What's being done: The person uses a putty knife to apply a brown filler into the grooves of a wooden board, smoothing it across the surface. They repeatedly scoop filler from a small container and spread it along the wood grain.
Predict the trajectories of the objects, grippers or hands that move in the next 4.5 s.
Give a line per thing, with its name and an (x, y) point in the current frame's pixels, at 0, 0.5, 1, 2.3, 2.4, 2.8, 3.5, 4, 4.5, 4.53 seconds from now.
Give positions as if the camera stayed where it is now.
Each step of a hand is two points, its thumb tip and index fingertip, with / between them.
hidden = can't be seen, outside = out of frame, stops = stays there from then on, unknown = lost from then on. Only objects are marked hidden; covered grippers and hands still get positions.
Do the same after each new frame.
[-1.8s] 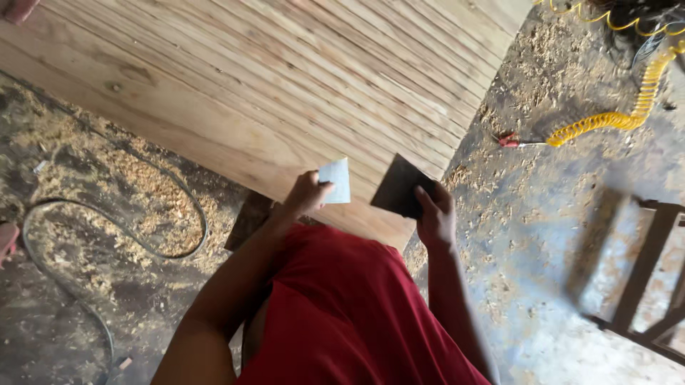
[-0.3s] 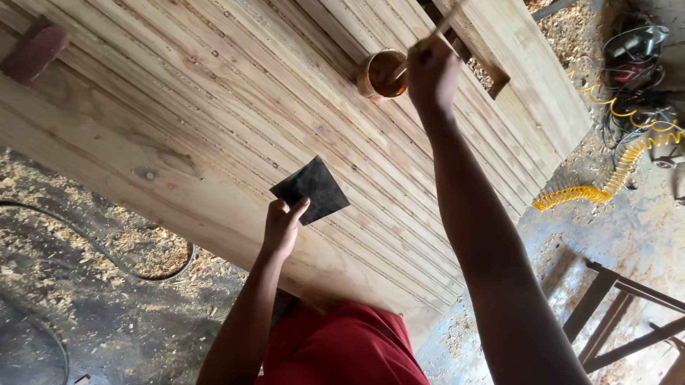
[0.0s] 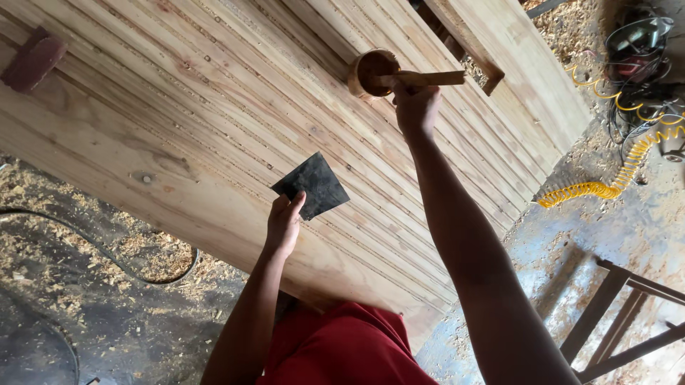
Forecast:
square metal scraper blade: (311, 186) (316, 143) (335, 136) (303, 205) (300, 198) (307, 207) (312, 185) (359, 158) (373, 187) (369, 186)
flat wooden stick: (420, 79) (447, 87) (437, 134) (432, 211) (438, 186) (417, 82) (453, 89) (486, 157) (498, 234) (496, 236)
left hand: (302, 194)/(294, 212) (308, 147)/(311, 154) (321, 139)/(321, 144) (293, 193)/(302, 186) (293, 188)/(300, 184) (296, 203)/(299, 202) (307, 178)/(312, 185) (344, 150)/(350, 154) (348, 168)/(356, 168) (346, 167)/(354, 169)
right hand: (396, 78)/(398, 76) (442, 83)/(440, 84) (432, 133)/(428, 130) (447, 210)/(432, 193) (448, 176)/(435, 163) (397, 75)/(396, 78) (459, 75)/(448, 82) (492, 147)/(472, 147) (500, 233)/(477, 208) (506, 243)/(478, 211)

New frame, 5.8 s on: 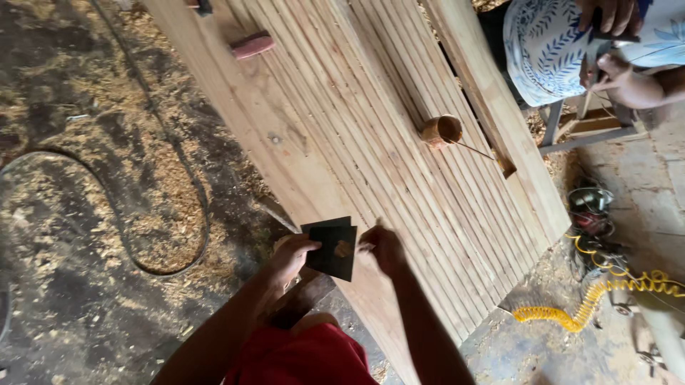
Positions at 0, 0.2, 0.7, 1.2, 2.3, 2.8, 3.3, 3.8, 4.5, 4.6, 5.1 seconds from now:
square metal scraper blade: (332, 251) (339, 272) (308, 249) (276, 121) (278, 110) stops
square metal scraper blade: (326, 224) (334, 242) (363, 310) (319, 171) (333, 163) (372, 185) (420, 217) (420, 208) (400, 216) (404, 216) (415, 214)
white tube with red nozzle: hidden hidden outside outside outside (344, 119) (388, 147) (396, 144) (394, 144) (392, 147) (400, 149)
left hand: (316, 245)/(321, 246) (323, 265)/(328, 263) (292, 233)/(295, 237) (268, 126)/(266, 126) outside (350, 116)/(364, 113) (398, 158)/(410, 146) (406, 150)/(415, 139) (394, 143)/(410, 138) (392, 146)/(405, 142) (399, 155)/(404, 146)
right hand: (386, 221)/(370, 233) (355, 272)/(345, 260) (362, 320)/(367, 316) (329, 176)/(329, 172) (344, 166)/(352, 158) (388, 175)/(386, 171) (430, 205)/(426, 199) (432, 194)/(424, 189) (414, 205)/(409, 199) (416, 208)/(411, 202) (424, 205)/(422, 197)

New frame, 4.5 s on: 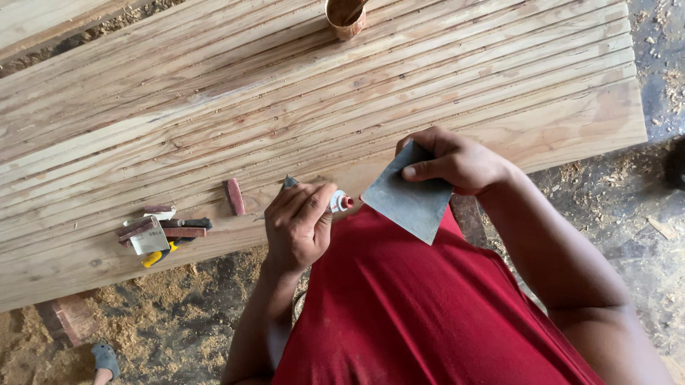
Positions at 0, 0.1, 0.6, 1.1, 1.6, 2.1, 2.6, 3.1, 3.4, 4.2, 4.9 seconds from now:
square metal scraper blade: (289, 183) (289, 183) (289, 183) (289, 183) (289, 183) (289, 183) (289, 183) (289, 183) (289, 183) (297, 199) (312, 201)
square metal scraper blade: (409, 192) (410, 193) (410, 194) (400, 196) (345, 207) (381, 219) (403, 181) (405, 196) (402, 207) (403, 218) (455, 220)
white tube with red nozzle: (335, 202) (337, 204) (341, 207) (333, 207) (324, 205) (317, 206) (231, 211) (167, 241) (163, 243) (153, 247) (153, 247)
left hand: (334, 198)/(334, 182) (336, 200)/(336, 185) (346, 203)/(339, 190) (335, 207)/(330, 190) (325, 212)/(318, 191) (313, 213)/(312, 189) (231, 205)/(231, 207) (144, 239)/(136, 248) (147, 242)/(132, 243) (303, 219)/(274, 192) (303, 212)/(304, 202)
right hand: (403, 175)/(396, 170) (407, 179)/(400, 174) (404, 184)/(397, 173) (394, 183)/(388, 173) (357, 209)/(365, 205) (382, 212)/(383, 200) (402, 167)/(400, 159) (404, 181)/(404, 175) (402, 195)/(404, 189) (407, 202)/(406, 197) (459, 214)/(460, 206)

